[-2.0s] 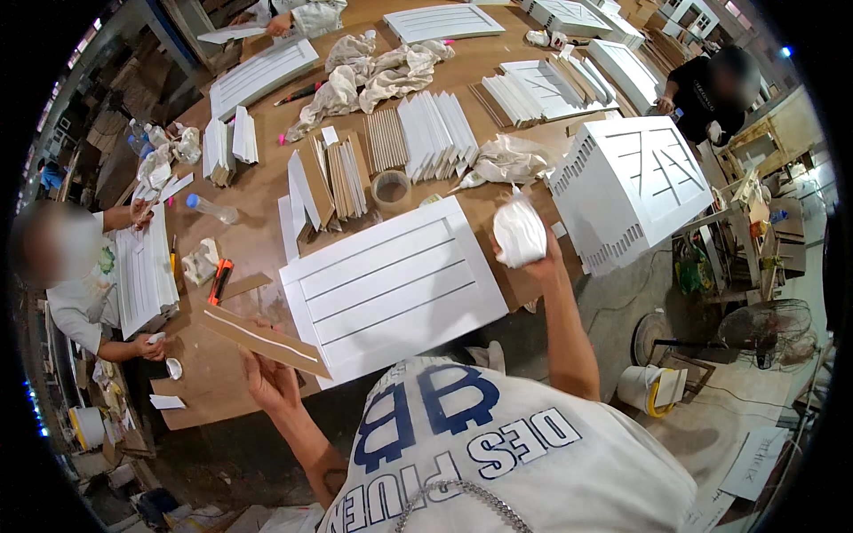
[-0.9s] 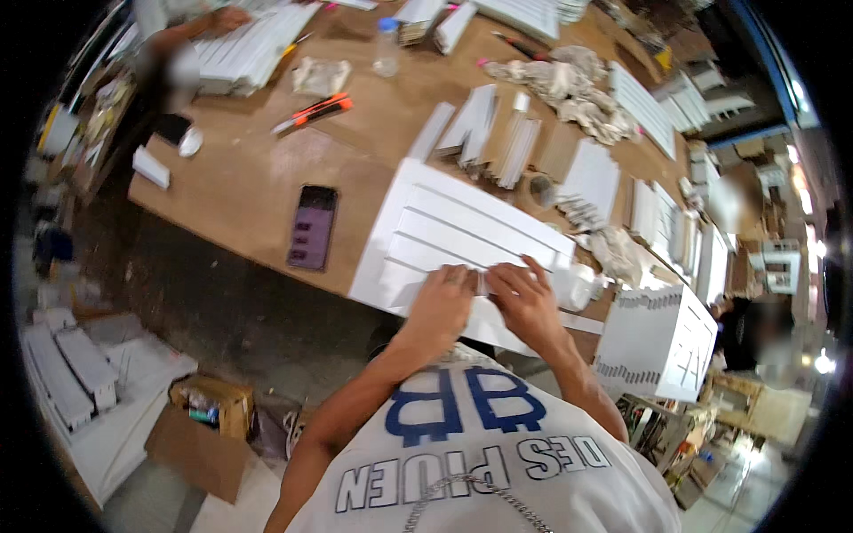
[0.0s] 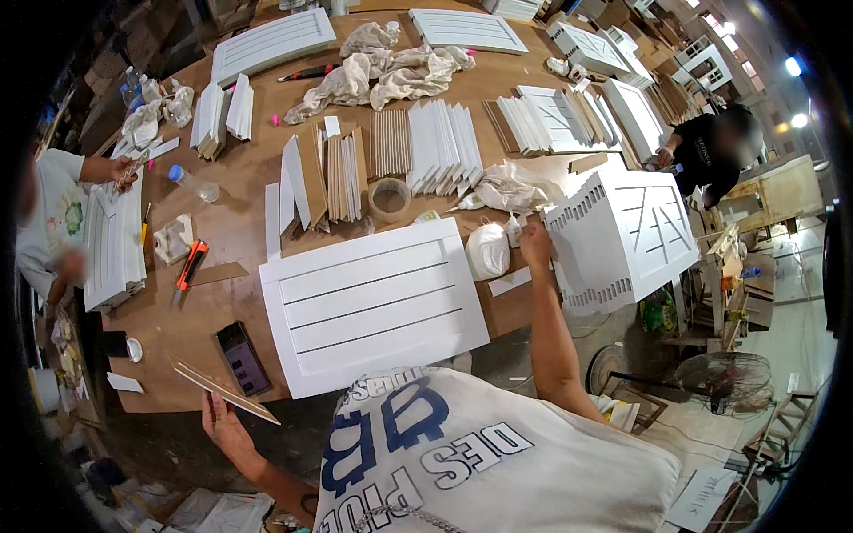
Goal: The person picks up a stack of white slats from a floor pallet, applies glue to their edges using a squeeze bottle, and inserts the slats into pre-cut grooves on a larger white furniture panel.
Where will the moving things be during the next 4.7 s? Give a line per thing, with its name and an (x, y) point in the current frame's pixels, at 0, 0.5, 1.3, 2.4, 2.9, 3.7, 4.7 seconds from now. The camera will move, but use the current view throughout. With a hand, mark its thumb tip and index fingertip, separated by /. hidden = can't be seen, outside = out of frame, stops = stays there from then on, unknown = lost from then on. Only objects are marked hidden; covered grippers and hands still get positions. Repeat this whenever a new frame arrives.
white slat with brown back and angled ends: (227, 393) (221, 381) (242, 388) (245, 404) (242, 404) (263, 356) (261, 322)
small white glue bottle with thin nozzle: (513, 231) (520, 233) (345, 341) (260, 368) (244, 370) (283, 365) (417, 330)
left hand: (213, 395)/(208, 381) (209, 387)/(205, 371) (225, 402)/(224, 384) (220, 418)/(220, 394) (218, 420)/(217, 396) (243, 358)/(243, 347) (261, 317)/(268, 303)
right hand: (524, 230)/(528, 224) (518, 237)/(522, 233) (372, 319)/(364, 318) (305, 348)/(302, 334) (299, 345)/(295, 336) (367, 327)/(347, 318) (420, 321)/(400, 319)

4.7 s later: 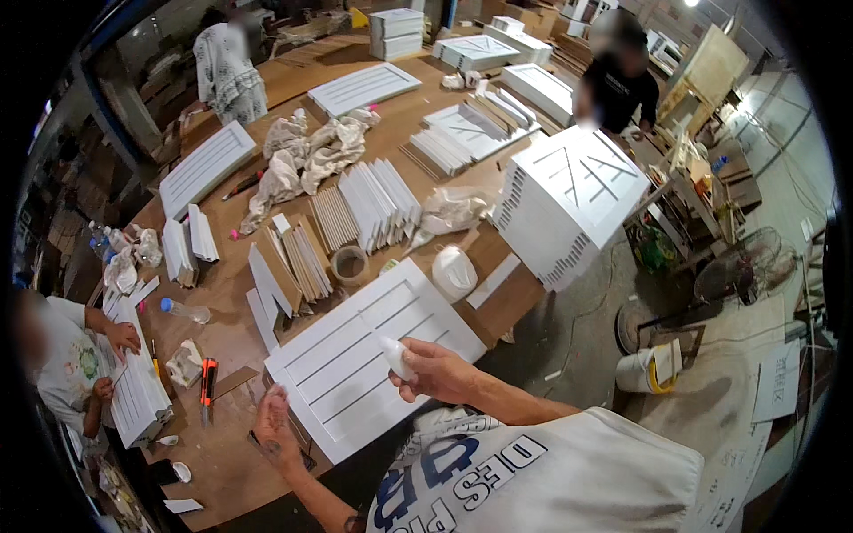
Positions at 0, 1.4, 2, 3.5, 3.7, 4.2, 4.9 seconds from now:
small white glue bottle with thin nozzle: (396, 357) (423, 454) outside (307, 509) stops
orange and black utility knife: (208, 386) (208, 386) (211, 384) (295, 506) (291, 507) stops
left hand: (279, 402)/(282, 391) (428, 455)/(418, 442) outside/(306, 525) (300, 504)/(307, 499) stops
right hand: (407, 354)/(392, 360) (462, 389)/(468, 394) (228, 378)/(216, 374) (327, 507)/(310, 488) (325, 507)/(305, 489) stops

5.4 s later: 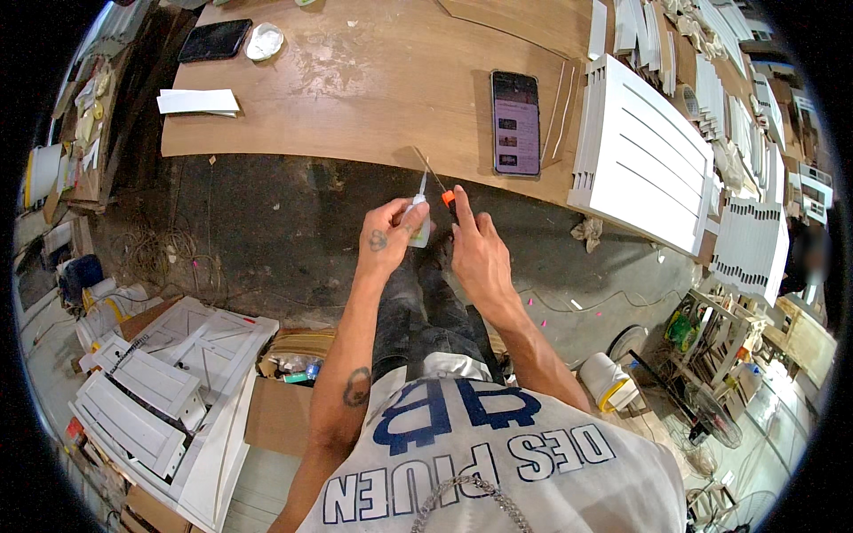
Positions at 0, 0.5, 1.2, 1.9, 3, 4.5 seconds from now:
small white glue bottle with thin nozzle: (418, 223) (419, 220) (420, 214) (422, 215) (361, 245) (704, 337)
orange and black utility knife: (448, 197) (442, 197) (449, 203) (453, 202) (474, 143) (405, 44)
left hand: (426, 205)/(426, 211) (425, 202)/(425, 207) (428, 204)/(424, 204) (432, 204)/(427, 194) (363, 234)/(362, 219) (710, 312)/(701, 302)
right hand: (458, 230)/(463, 188) (458, 243)/(456, 191) (465, 240)/(467, 196) (469, 239)/(470, 195) (478, 172)/(487, 141) (705, 347)/(701, 332)

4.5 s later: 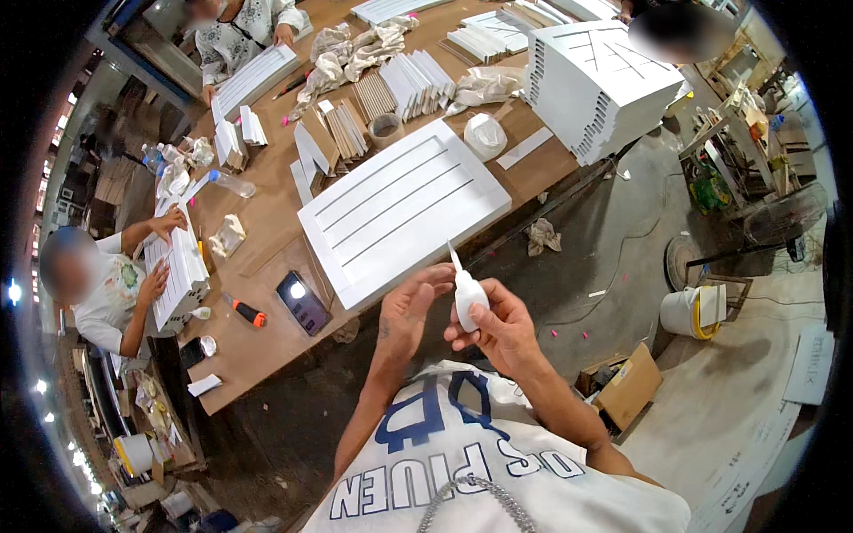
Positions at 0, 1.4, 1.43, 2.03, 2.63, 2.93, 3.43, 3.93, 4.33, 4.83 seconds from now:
small white glue bottle with thin nozzle: (469, 298) (440, 188) (439, 187) (445, 173) (395, 247) (382, 262) (374, 261) stops
left hand: (426, 287)/(449, 274) (322, 289)/(325, 283) (323, 288)/(326, 282) (325, 293)/(334, 288) (334, 294)/(345, 293) stops
right hand: (478, 304)/(468, 296) (448, 184)/(438, 189) (447, 183)/(437, 188) (454, 172)/(444, 175) (396, 254)/(395, 245) (396, 267)/(388, 257) (384, 264)/(381, 257) (382, 264)/(380, 258) (380, 259)/(378, 254) (379, 257)/(378, 252)

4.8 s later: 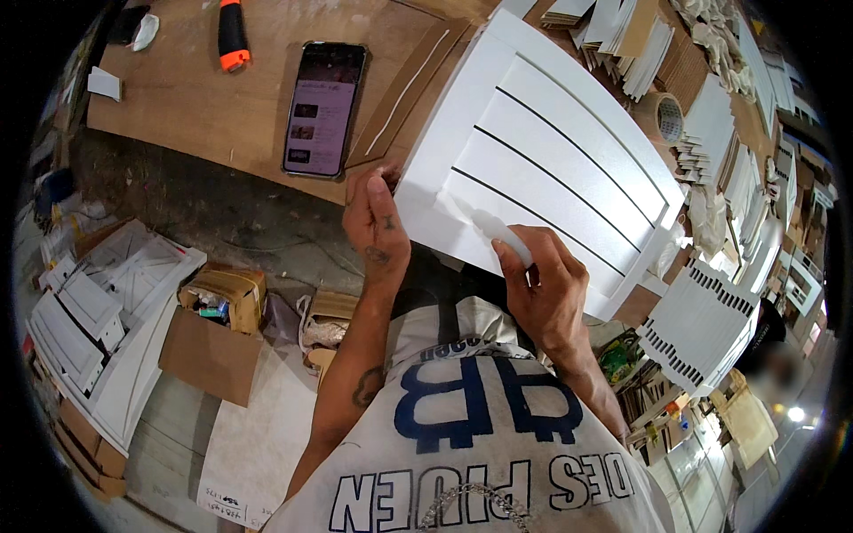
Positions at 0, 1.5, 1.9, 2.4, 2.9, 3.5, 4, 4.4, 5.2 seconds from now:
white slat with brown back and angled ends: (408, 91) (420, 68) (413, 54) (553, 154) (548, 162) (515, 158) stops
small white glue bottle with thin nozzle: (501, 239) (647, 203) (646, 197) (666, 197) stops
left hand: (375, 179)/(392, 166) (386, 102)/(382, 51) (395, 95)/(370, 56) (570, 245)/(538, 148) (440, 220)/(376, 155) (466, 213)/(402, 158) (461, 206)/(404, 157) (457, 201)/(403, 156) (456, 198)/(407, 158)
right hand: (503, 249)/(509, 238) (630, 196)/(638, 202) (634, 205)/(647, 203) (560, 272)/(589, 194) (607, 188)/(581, 155) (566, 180)/(537, 155) (563, 190)/(539, 164) (561, 188)/(534, 163) (568, 176)/(527, 157)

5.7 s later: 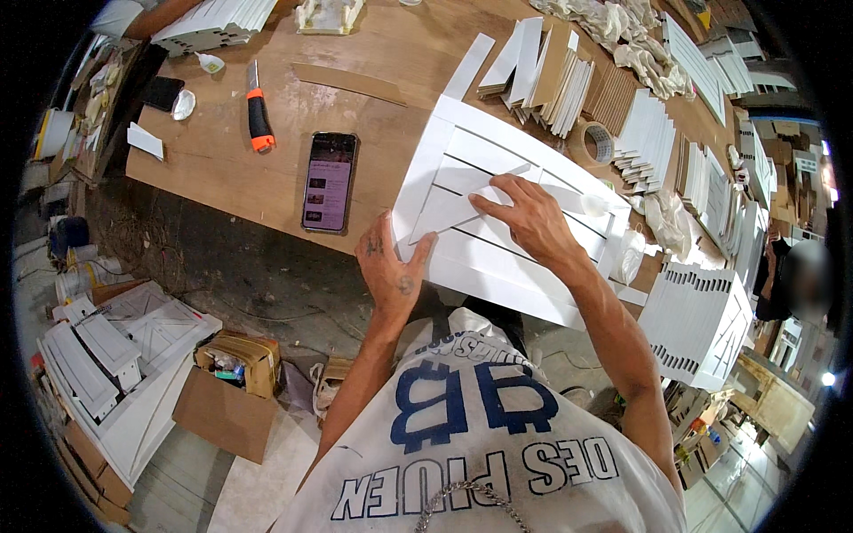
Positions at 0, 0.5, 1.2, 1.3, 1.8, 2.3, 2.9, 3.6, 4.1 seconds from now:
left hand: (430, 239)/(391, 213) (433, 239)/(391, 212) (434, 236)/(392, 218) (437, 235)/(393, 213) (444, 232)/(396, 206) (442, 228)/(393, 206) (445, 228)/(391, 207) (441, 226)/(394, 209) (438, 227)/(389, 210)
right hand: (509, 211)/(478, 197) (516, 209)/(478, 198) (506, 212)/(480, 199) (506, 210)/(480, 198) (511, 207)/(478, 197) (502, 211)/(476, 195) (493, 214)/(475, 198) (511, 198)/(517, 177) (510, 199)/(515, 178)

